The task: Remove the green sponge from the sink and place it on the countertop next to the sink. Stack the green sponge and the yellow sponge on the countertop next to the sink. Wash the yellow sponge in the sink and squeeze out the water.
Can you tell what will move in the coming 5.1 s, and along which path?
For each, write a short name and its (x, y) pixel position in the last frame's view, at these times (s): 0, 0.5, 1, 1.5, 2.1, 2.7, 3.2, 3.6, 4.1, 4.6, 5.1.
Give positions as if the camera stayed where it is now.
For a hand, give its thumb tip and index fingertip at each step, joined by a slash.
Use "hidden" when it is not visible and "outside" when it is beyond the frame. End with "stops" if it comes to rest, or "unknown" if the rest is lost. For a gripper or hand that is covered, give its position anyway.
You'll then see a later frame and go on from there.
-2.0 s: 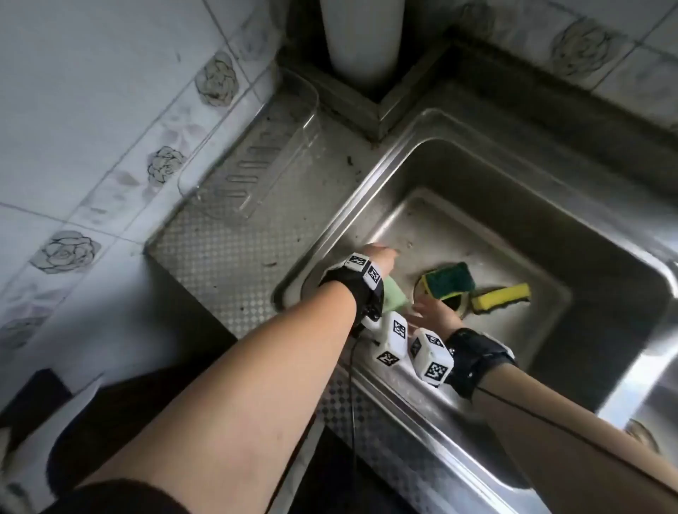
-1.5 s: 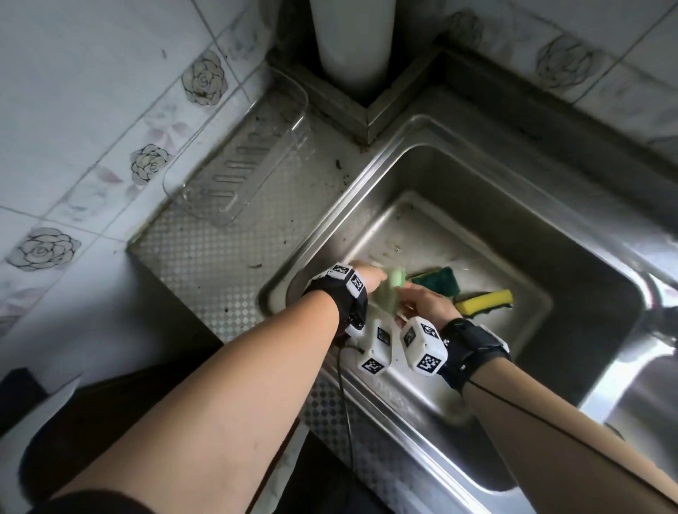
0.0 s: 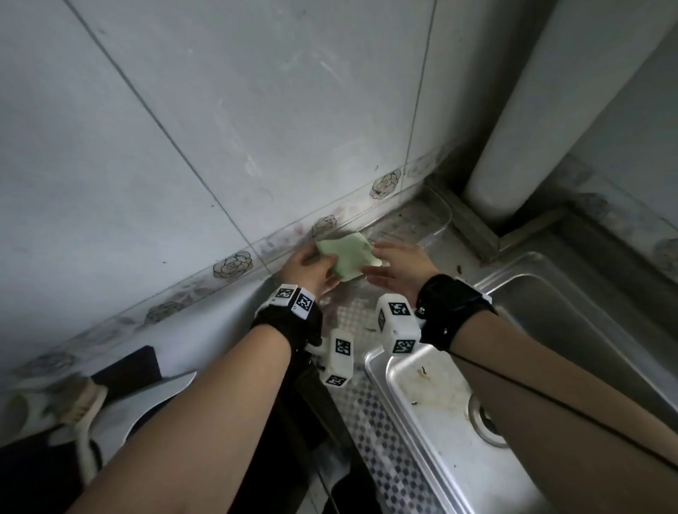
yellow sponge with dark green scouring pad: (500, 400) (500, 400) (500, 400) (507, 401) (521, 356) (382, 228) (384, 240) (371, 237) stops
yellow sponge with dark green scouring pad: (625, 448) (625, 448) (625, 448) (625, 448) (625, 448) (625, 448) (625, 448) (625, 448) (579, 444) (605, 444) (646, 482)
left hand: (337, 257)/(328, 245) (461, 297)/(462, 299) (495, 378)/(488, 378) (510, 386)/(498, 388) (523, 365)/(507, 340) (391, 244)/(368, 222) (397, 229)/(373, 212) (522, 345)/(530, 338) unknown
right hand: (370, 253)/(369, 246) (538, 348)/(525, 343) (571, 426)/(565, 415) (539, 405)/(536, 398) (562, 373)/(573, 363) (403, 216)/(401, 220) (417, 234)/(415, 231) (583, 360)/(573, 352) (578, 438)/(575, 428) (597, 439)/(595, 435) (605, 413)/(569, 420)

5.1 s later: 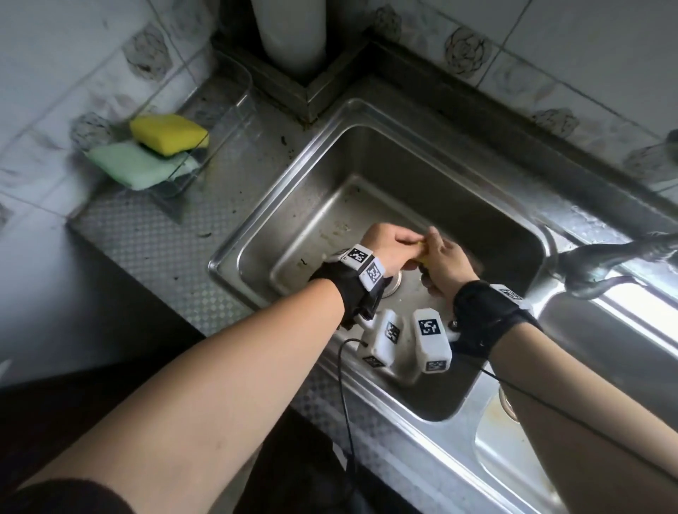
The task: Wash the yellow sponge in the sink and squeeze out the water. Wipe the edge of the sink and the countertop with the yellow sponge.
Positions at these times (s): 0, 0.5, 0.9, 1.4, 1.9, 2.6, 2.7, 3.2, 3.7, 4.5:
yellow sponge with dark green scouring pad: (421, 252) (398, 255) (325, 213) (200, 226) (282, 328) (504, 448) (524, 409) (538, 367) (559, 270) (404, 107)
left hand: (426, 249)/(423, 241) (404, 244)/(400, 236) (325, 216)/(318, 193) (209, 246)/(205, 231) (261, 321)/(289, 312) (486, 436)/(481, 426) (506, 399)/(500, 390) (526, 355)/(516, 345) (541, 258)/(548, 258) (404, 122)/(400, 110)
right hand: (431, 225)/(412, 246) (404, 222)/(394, 242) (340, 205)/(350, 197) (242, 240)/(237, 226) (353, 290)/(351, 283) (534, 372)/(526, 358) (558, 387)/(549, 371) (581, 410)/(575, 403) (516, 301)/(521, 273) (433, 183)/(441, 159)

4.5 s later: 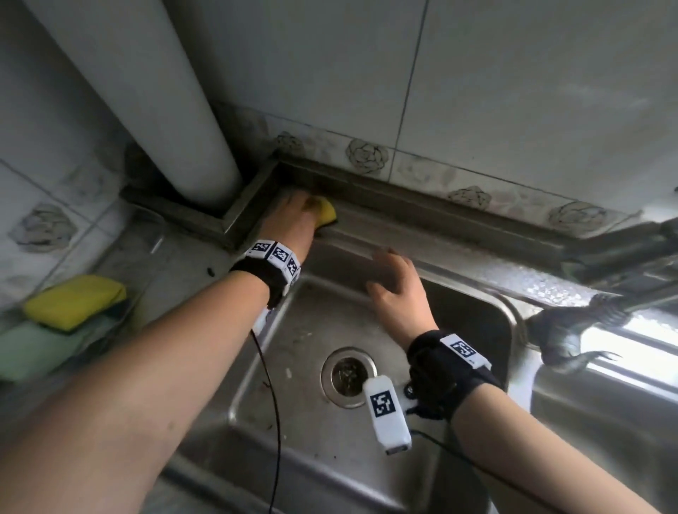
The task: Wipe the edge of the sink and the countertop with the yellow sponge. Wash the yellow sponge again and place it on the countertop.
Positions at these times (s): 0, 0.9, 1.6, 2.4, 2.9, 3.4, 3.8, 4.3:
yellow sponge with dark green scouring pad: (323, 212) hidden outside (534, 440) (409, 462) (224, 495) (155, 390) (61, 259)
left hand: (328, 224)/(322, 212) (278, 241)/(273, 225) outside/(231, 507) (518, 449)/(511, 435) outside (226, 504)/(218, 460) (124, 424)/(132, 401) (42, 269)/(38, 253)
right hand: (369, 282)/(372, 254) (343, 335)/(355, 304) (342, 505)/(330, 467) (522, 453)/(524, 443) outside (253, 488)/(249, 476) (185, 378)/(186, 363) (94, 251)/(83, 241)

